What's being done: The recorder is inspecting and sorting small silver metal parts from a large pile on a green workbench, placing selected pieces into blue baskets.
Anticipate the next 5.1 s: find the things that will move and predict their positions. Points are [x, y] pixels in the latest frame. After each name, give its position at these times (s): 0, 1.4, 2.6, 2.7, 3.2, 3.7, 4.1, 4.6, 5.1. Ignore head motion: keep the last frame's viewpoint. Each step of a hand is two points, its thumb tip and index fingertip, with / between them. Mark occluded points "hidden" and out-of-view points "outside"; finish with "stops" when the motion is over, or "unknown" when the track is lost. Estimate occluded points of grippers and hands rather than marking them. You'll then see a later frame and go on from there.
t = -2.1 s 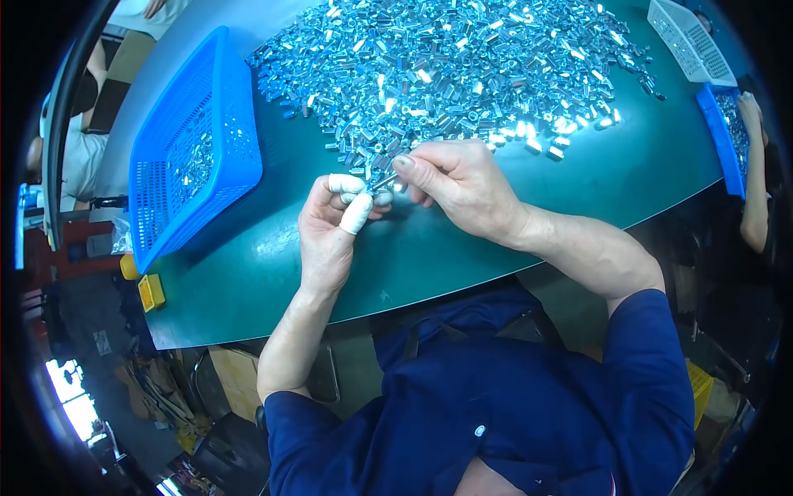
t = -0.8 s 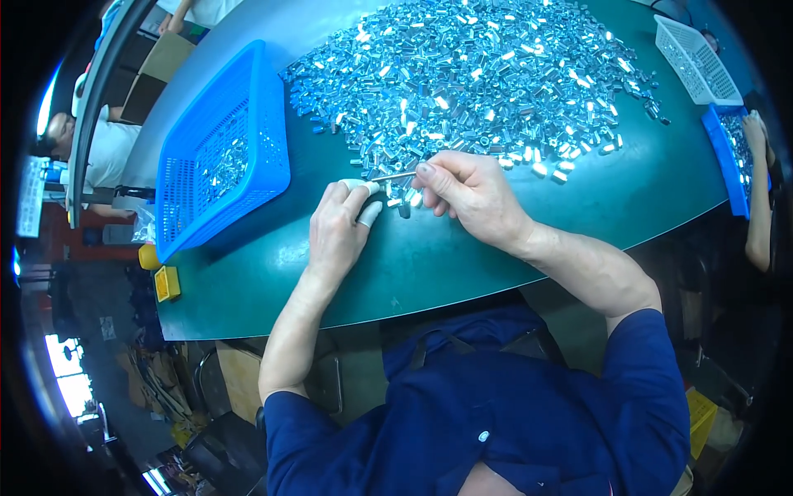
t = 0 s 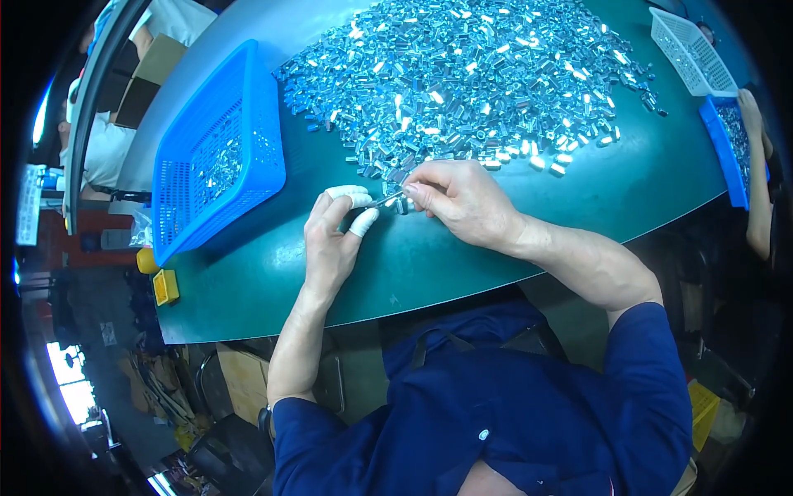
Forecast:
thin metal rod: [385, 200] [401, 168] [398, 186] [402, 186] [396, 189] [409, 193] [408, 193] [409, 193] [416, 166]
small silver metal sleeve: hidden hidden [381, 191] [382, 191] [379, 192] [401, 196] [402, 197] [397, 199] hidden
left hand: [370, 213]/[364, 200] [254, 158]/[239, 141] [370, 199]/[365, 184] [376, 199]/[371, 185] [382, 198]/[372, 187] [401, 200]/[403, 196] [392, 198]/[395, 193] [399, 208]/[392, 197] [232, 159]/[216, 150]
right hand: [408, 186]/[409, 192] [425, 160]/[418, 177] [418, 174]/[414, 185] [421, 176]/[419, 190] [417, 182]/[414, 191] [411, 192]/[425, 207] [414, 189]/[419, 190] [415, 184]/[428, 204] [437, 145]/[438, 175]

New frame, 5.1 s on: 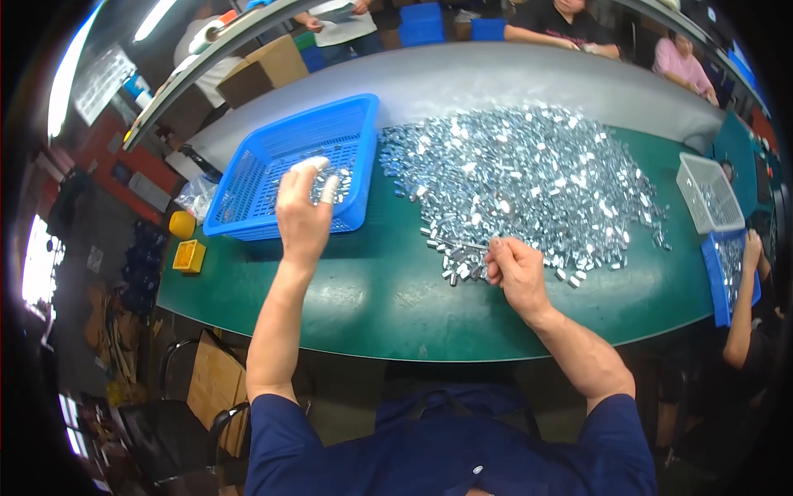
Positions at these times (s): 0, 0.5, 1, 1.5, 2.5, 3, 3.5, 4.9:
thin metal rod: [475, 247] [470, 238] [456, 264] [458, 254] [472, 240] [460, 244] [444, 265] [462, 246]
small silver metal sleeve: hidden hidden hidden [435, 255] [375, 205] hidden hidden hidden
left hand: [339, 183]/[330, 169] [443, 282]/[442, 268] [419, 264]/[422, 252] [430, 256]/[427, 247] [372, 213]/[369, 206] [422, 255]/[424, 242] [421, 256]/[425, 242] [355, 199]/[350, 178]
right hand: [495, 236]/[487, 259] [495, 231]/[486, 254] [477, 254]/[474, 271] [478, 252]/[475, 256] [490, 238]/[483, 257] [483, 242]/[478, 261] [464, 262]/[466, 275] [487, 241]/[477, 259]

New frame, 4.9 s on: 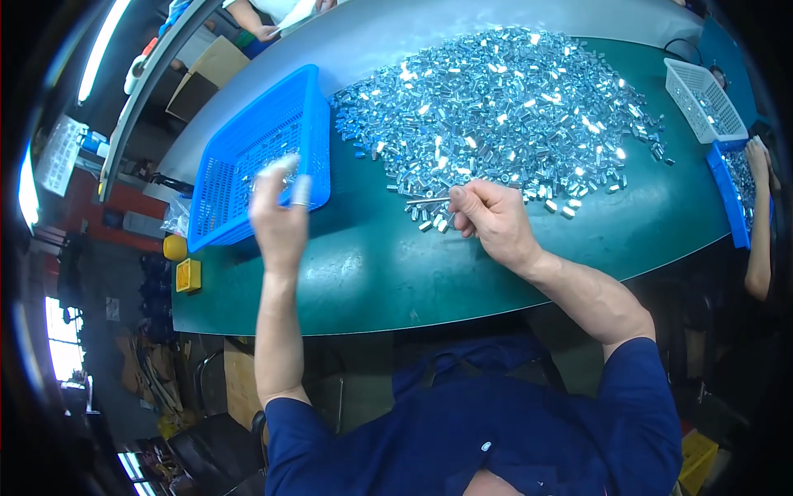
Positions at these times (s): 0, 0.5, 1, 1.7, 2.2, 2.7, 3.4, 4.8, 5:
thin metal rod: [429, 201] [425, 208] [415, 225] [425, 218] [427, 222] [434, 202] [447, 194] [427, 208] [429, 209]
small silver metal sleeve: hidden [382, 208] [393, 228] [408, 221] [418, 224] [357, 201] hidden hidden hidden
left hand: [308, 180]/[297, 160] [381, 215]/[377, 203] [392, 218]/[396, 205] [402, 227]/[400, 216] [418, 232]/[413, 220] [351, 210]/[345, 202] [431, 237]/[430, 227] [405, 216]/[404, 208] [403, 216]/[401, 208]
right hand: [454, 191]/[450, 212] [449, 199]/[448, 220] [436, 217]/[440, 228] [441, 209]/[444, 224] [439, 215]/[439, 227] [457, 193]/[453, 220] [471, 184]/[466, 209] [451, 203]/[451, 220] [450, 206]/[450, 220]

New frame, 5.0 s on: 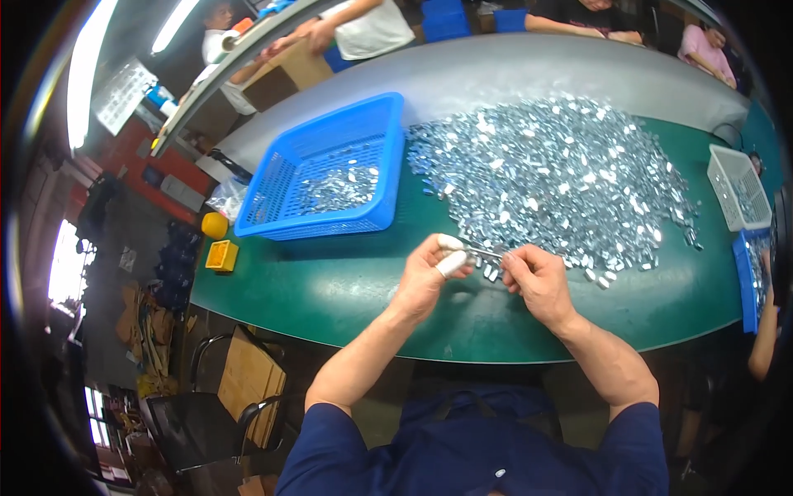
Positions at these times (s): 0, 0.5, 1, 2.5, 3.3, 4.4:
thin metal rod: [486, 253] [480, 254] [481, 266] [496, 236] [486, 255] [484, 277]
small silver metal sleeve: [468, 249] [464, 254] [473, 267] hidden hidden hidden
left hand: [461, 254]/[459, 246] [460, 257]/[457, 246] [469, 269]/[464, 260] [455, 260]/[458, 247] [456, 267]/[455, 254] [477, 286]/[479, 269]
right hand: [505, 254]/[501, 267] [498, 257]/[494, 261] [496, 253]/[494, 278] [520, 235]/[508, 260] [501, 262]/[500, 270] [501, 274]/[501, 276]

